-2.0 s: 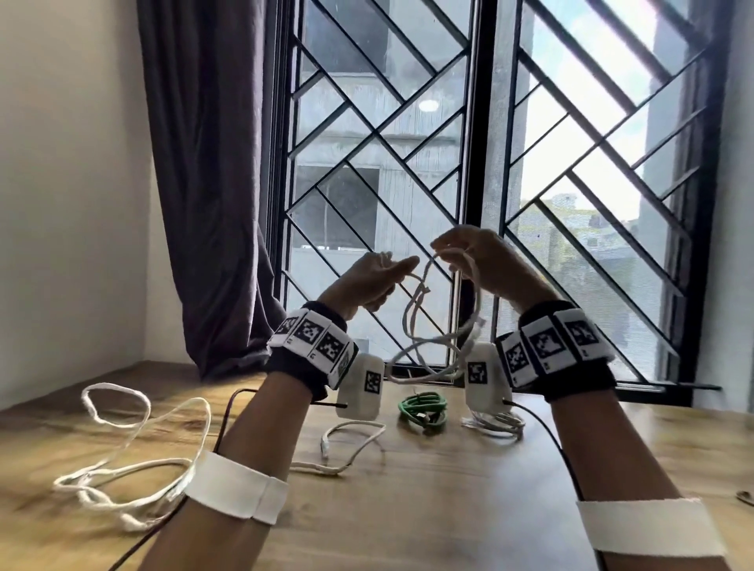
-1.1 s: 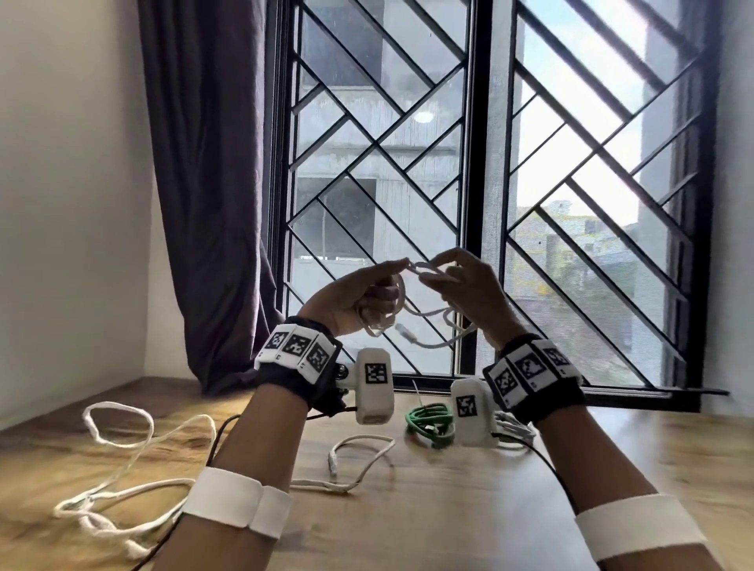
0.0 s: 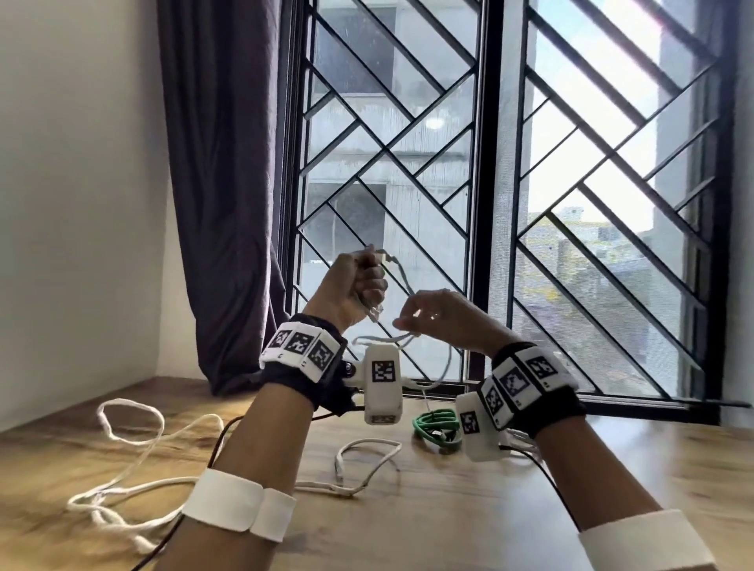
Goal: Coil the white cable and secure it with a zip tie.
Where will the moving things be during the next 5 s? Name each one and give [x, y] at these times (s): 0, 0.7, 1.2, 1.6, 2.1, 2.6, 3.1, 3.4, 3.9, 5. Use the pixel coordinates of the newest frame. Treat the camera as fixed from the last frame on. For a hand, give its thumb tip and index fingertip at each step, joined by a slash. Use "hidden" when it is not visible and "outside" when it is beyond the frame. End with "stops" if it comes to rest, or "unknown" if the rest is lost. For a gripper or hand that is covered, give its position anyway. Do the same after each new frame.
white cable: [379, 294] [386, 278] [388, 289] [409, 323] [396, 288] [401, 264] [391, 265] [394, 274] [380, 276] [431, 300]
left hand: [372, 250]/[367, 261] [384, 229]/[396, 244] [428, 290]/[430, 310] [425, 317]/[411, 342] [423, 283]/[423, 291] [444, 282]/[441, 261] [431, 270]/[430, 265] [432, 283]/[432, 271] [408, 275]/[410, 260] [445, 299]/[447, 324]
right hand: [393, 327]/[402, 327] [419, 347]/[396, 329] [435, 337]/[411, 343] [480, 309]/[446, 320] [450, 258]/[447, 276] [466, 286]/[459, 291] [447, 313]/[439, 286] [432, 307]/[419, 289] [453, 309]/[434, 267] [465, 280]/[464, 275]

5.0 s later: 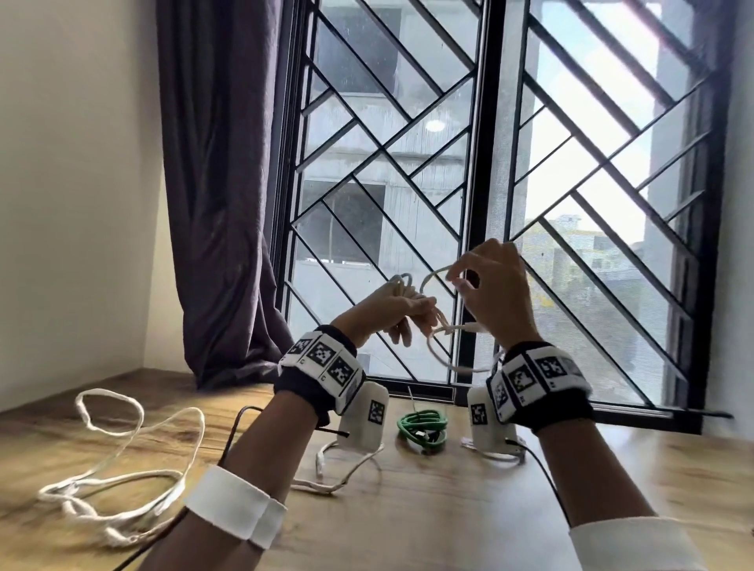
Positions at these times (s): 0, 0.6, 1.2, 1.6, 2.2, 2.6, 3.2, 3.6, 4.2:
white cable: [418, 300] [351, 279] [345, 287] [345, 281] [375, 296] [372, 292] [362, 273] [381, 282] [351, 306]
left hand: [432, 299]/[432, 325] [378, 279]/[375, 288] [370, 284]/[373, 293] [378, 289]/[383, 289] [413, 318]/[410, 334] [405, 298]/[398, 313] [410, 292]/[404, 292] [424, 290]/[413, 315] [374, 310]/[372, 324]
right hand: [453, 281]/[452, 277] [374, 320]/[375, 303] [393, 307]/[382, 308] [440, 314]/[426, 318] [442, 289]/[430, 300] [419, 298]/[420, 315] [446, 274]/[450, 299] [436, 274]/[444, 292] [410, 271]/[414, 288]

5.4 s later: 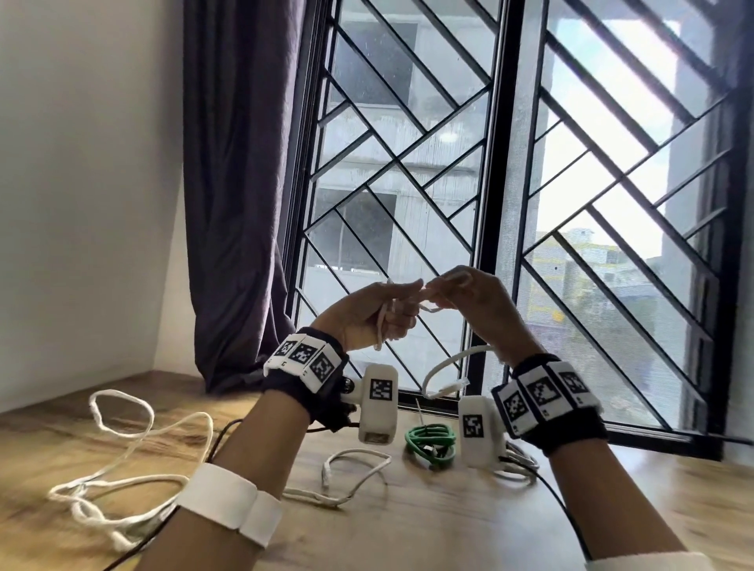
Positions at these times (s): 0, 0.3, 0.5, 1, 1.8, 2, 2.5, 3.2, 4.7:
white cable: [389, 318] [387, 317] [396, 315] [376, 305] [369, 269] [363, 275] [380, 312] [344, 318] [354, 301]
left hand: [434, 292]/[429, 300] [424, 301]/[425, 309] [421, 303]/[410, 316] [414, 295]/[422, 317] [400, 251]/[409, 256] [402, 272]/[412, 280] [426, 309]/[400, 347] [395, 328]/[379, 344] [382, 302]/[380, 310]
right hand: [430, 284]/[429, 288] [430, 280]/[436, 284] [418, 296]/[429, 281] [470, 280]/[482, 300] [388, 369]/[381, 362] [420, 379]/[415, 383] [444, 335]/[447, 341] [407, 344]/[394, 323] [416, 320]/[412, 313]

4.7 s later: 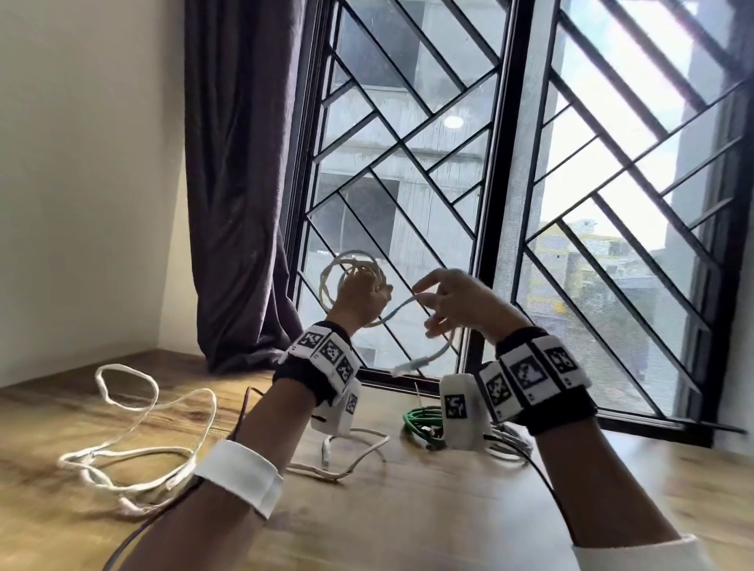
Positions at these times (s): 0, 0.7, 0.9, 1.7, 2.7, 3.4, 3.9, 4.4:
white cable: [356, 283] [394, 306] [398, 314] [425, 309] [360, 264] [425, 321] [419, 304] [431, 307]
left hand: [384, 284]/[382, 293] [439, 289]/[407, 293] [439, 284]/[407, 290] [424, 246]/[422, 296] [390, 272]/[383, 271] [444, 312]/[407, 321] [438, 264]/[444, 278] [420, 243]/[469, 295]
right hand: [418, 302]/[414, 296] [474, 307]/[468, 291] [448, 247]/[431, 240] [427, 253]/[431, 274] [390, 354]/[371, 314] [454, 250]/[446, 278] [461, 255]/[425, 277] [468, 260]/[439, 289]

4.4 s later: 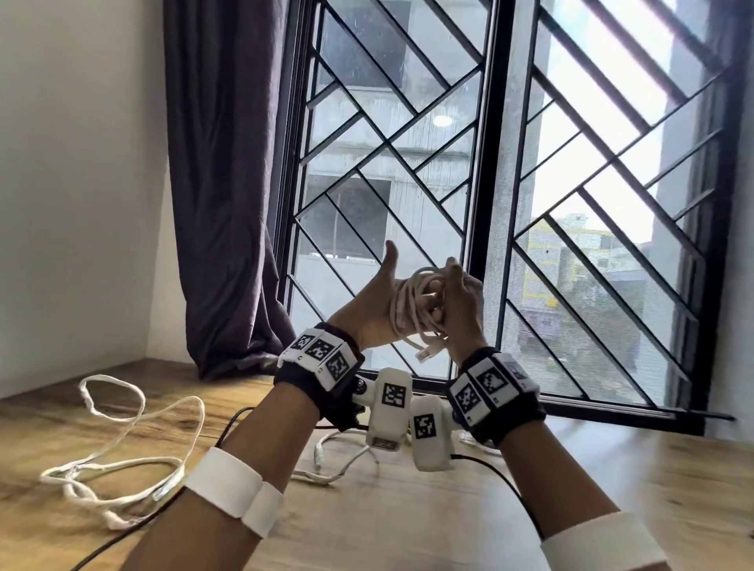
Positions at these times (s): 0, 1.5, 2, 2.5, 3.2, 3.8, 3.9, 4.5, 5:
white cable: [418, 306] [677, 400] [657, 406] [636, 413] [496, 372] [402, 353] [417, 363] [413, 359] [426, 354]
black zip tie: hidden hidden outside outside [578, 343] [455, 402] [465, 407] [454, 409] [453, 440]
left hand: [404, 242]/[454, 293] [637, 334]/[650, 376] unknown
right hand: [454, 258]/[426, 288] [705, 372]/[708, 412] unknown

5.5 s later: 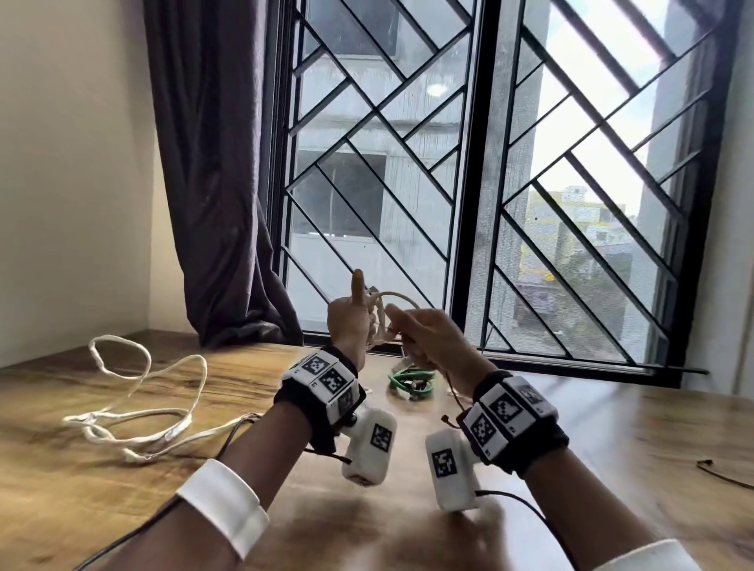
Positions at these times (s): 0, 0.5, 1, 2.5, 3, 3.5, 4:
white cable: [379, 316] [421, 327] [420, 341] [411, 314] [359, 300] [361, 313] [375, 314]
black zip tie: [450, 386] [457, 404] [460, 409] [449, 408] [420, 338] [418, 349] [419, 329]
left hand: [360, 269]/[381, 304] [404, 265]/[403, 320] [407, 272]/[427, 329] [439, 298]/[432, 318] [374, 281]/[368, 291] [343, 274]/[359, 299] [398, 307]/[390, 308]
right hand: [389, 308]/[392, 330] [418, 297]/[420, 317] [421, 301]/[431, 331] [445, 290]/[443, 332] [408, 323]/[406, 330] [406, 339]/[401, 352] [422, 320]/[424, 339]

